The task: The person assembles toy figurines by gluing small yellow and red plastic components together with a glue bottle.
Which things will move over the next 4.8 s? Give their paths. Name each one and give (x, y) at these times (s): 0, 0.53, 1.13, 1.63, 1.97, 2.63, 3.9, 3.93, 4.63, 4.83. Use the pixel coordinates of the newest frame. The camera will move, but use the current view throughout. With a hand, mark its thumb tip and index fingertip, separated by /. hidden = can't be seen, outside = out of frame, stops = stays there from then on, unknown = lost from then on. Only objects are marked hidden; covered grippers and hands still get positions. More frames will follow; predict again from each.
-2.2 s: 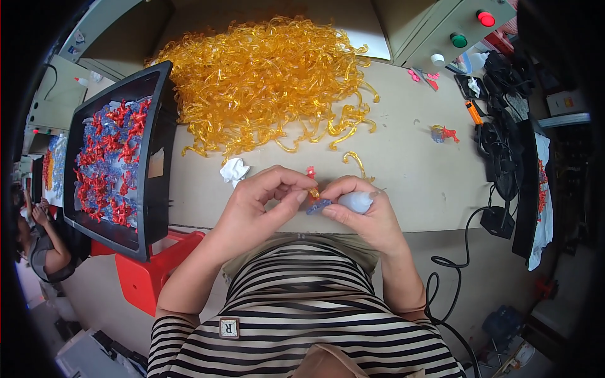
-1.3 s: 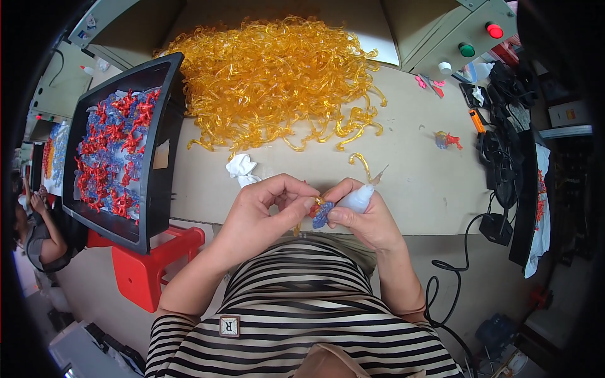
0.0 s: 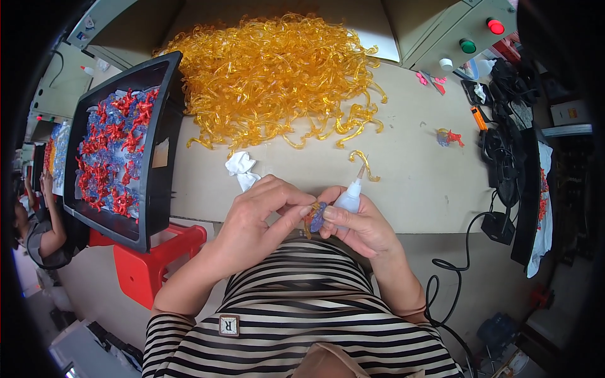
red toy figurine on blue base: (316, 215) (316, 216) (314, 219) (318, 205) (341, 176) (295, 190) (304, 195) (304, 196) (311, 203) (317, 184)
white glue bottle: (349, 201) (350, 199) (357, 197) (362, 195) (381, 185) (389, 199) (385, 167) (384, 166) (365, 186) (395, 186)
curved yellow plastic piece: (364, 161) (364, 161) (364, 161) (364, 161) (364, 161) (364, 161) (352, 156) (350, 154) (333, 174) (369, 166)
left hand: (306, 213)/(309, 204) (307, 211)/(314, 201) (305, 217)/(313, 206) (300, 184)/(300, 175) (313, 178)/(324, 168) (298, 221)/(301, 193) (311, 202)/(312, 193) (314, 203)/(315, 193) (318, 199)/(323, 195) (306, 190)/(319, 181)

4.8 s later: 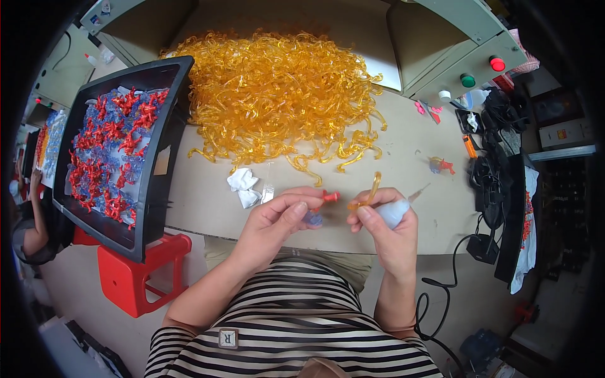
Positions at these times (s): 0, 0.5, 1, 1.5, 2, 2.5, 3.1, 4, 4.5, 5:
red toy figurine on blue base: (319, 206) (311, 195) (315, 201) (320, 195) (324, 197) (324, 196) (323, 189) (312, 188) (304, 180) (299, 183)
white glue bottle: (393, 212) (374, 219) (365, 219) (371, 219) (372, 219) (373, 214) (371, 211) (377, 198) (380, 192) (359, 206)
curved yellow plastic piece: (371, 192) (342, 198) (325, 202) (326, 203) (325, 205) (325, 203) (323, 196) (310, 190) (302, 187) (296, 191)
left hand: (308, 212)/(320, 204) (313, 220)/(300, 169) (310, 214)/(308, 183) (315, 220)/(310, 177) (319, 223)/(316, 177) (319, 219)/(321, 177) (315, 211)/(319, 183) (310, 210)/(318, 192) (301, 198)/(311, 192) (293, 197)/(304, 190)
right hand: (363, 210)/(363, 202) (344, 218)/(348, 207) (337, 219)/(341, 207) (344, 213)/(348, 205) (343, 215)/(348, 207) (344, 211)/(346, 201) (344, 206)/(346, 198) unknown

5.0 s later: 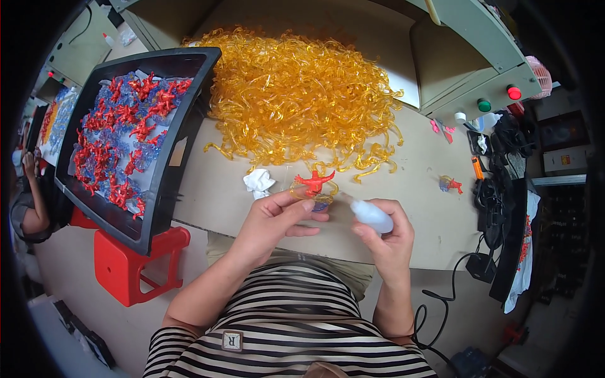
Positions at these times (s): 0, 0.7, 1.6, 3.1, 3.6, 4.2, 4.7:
red toy figurine on blue base: (316, 189) (312, 192) (317, 190) (323, 199) stops
white glue bottle: (372, 216) (380, 222) hidden (352, 222) (351, 229) (357, 222) (365, 222)
left hand: (309, 202)/(320, 196) (307, 204)/(317, 198) (310, 200)/(321, 201) (314, 213)/(326, 204) (316, 217)/(326, 208) (316, 218)/(323, 199) (311, 218)/(316, 200)
right hand: (358, 223)/(370, 208) (369, 232)/(384, 211) unknown

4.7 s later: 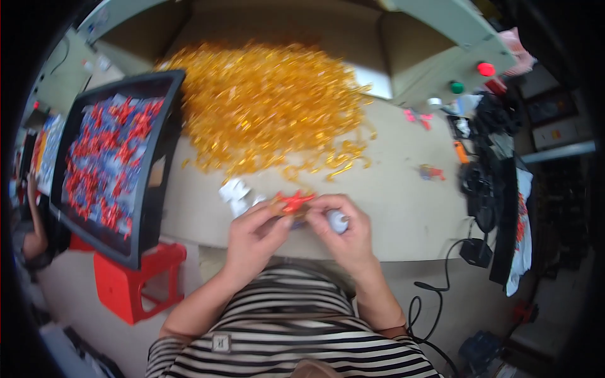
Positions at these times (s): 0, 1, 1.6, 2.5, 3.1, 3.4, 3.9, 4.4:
red toy figurine on blue base: (294, 206) (256, 174) (267, 162) (273, 167) (271, 168) (273, 168) (273, 169) (289, 179)
white glue bottle: (337, 221) (365, 186) stops
black smartphone: (458, 128) (455, 129) (457, 128) (444, 140) stops
small crumpled white tissue: (462, 126) (464, 126) (427, 138) stops
orange lighter: (460, 152) hidden hidden (468, 164) (455, 165) stops
left hand: (286, 222)/(289, 205) (249, 185)/(256, 172) (258, 172)/(267, 157) (263, 177)/(271, 162) (260, 178)/(271, 163) (261, 180)/(271, 164) (262, 180)/(271, 165) (283, 188)/(292, 177)
right hand: (310, 220)/(315, 207) (463, 131)/(467, 130) (435, 129)/(445, 123) (444, 161)/(446, 151) (457, 171)/(459, 160) (454, 165)/(458, 152) (452, 157)/(456, 146) (464, 181)/(468, 176)

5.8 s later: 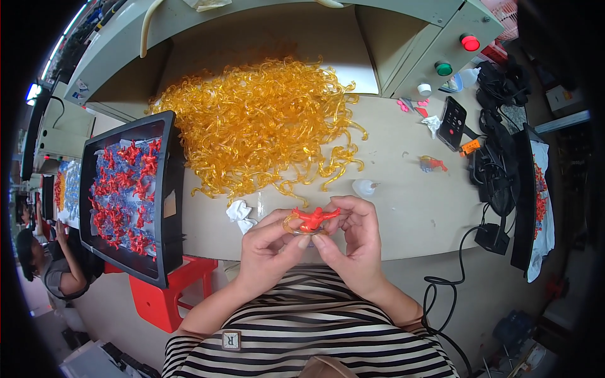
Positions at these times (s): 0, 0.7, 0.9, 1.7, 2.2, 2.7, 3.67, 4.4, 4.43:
red toy figurine on blue base: (311, 221) (310, 216) (312, 215) (324, 219) (320, 221) (320, 222) (296, 219) stops
white glue bottle: (364, 188) (364, 188) (364, 188) (364, 188) (364, 188) (364, 188) (364, 188) (371, 207) (369, 210)
curved yellow plastic piece: (302, 232) (298, 224) (299, 221) (313, 228) (309, 231) (309, 232) (287, 227) stops
left hand: (306, 241)/(308, 219) (301, 235)/(306, 215) (300, 233)/(306, 217) (315, 241)/(321, 221) (312, 242)/(318, 224) (312, 243)/(317, 225) (290, 237)/(294, 217) (284, 233)/(291, 219) (286, 233)/(293, 218)
right hand: (316, 242)/(335, 200) (317, 235)/(332, 203) (317, 235)/(332, 204) (325, 238)/(341, 206) (320, 241)/(337, 207) (319, 242)/(338, 207) (368, 217)/(397, 195) (356, 208)/(366, 199) (354, 211)/(364, 202)

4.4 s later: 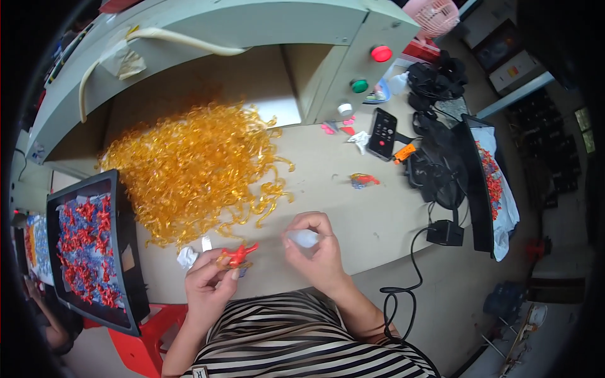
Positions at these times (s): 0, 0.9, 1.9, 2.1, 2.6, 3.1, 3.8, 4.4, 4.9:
red toy figurine on blue base: (238, 257) (251, 258) (259, 273) (257, 268) (232, 247) stops
white glue bottle: (303, 238) (296, 253) (294, 252) (294, 246) (303, 248) (302, 250) (284, 262) stops
left hand: (232, 271)/(235, 257) (251, 271)/(247, 250) (250, 274)/(264, 258) (251, 274)/(263, 262) (227, 251)/(230, 244) stops
right hand: (290, 241)/(298, 231) (271, 257)/(266, 245) (273, 266)/(265, 260) (270, 262)/(263, 254) (287, 258)/(292, 232) (293, 264)/(307, 236) (270, 276)/(285, 250) stops

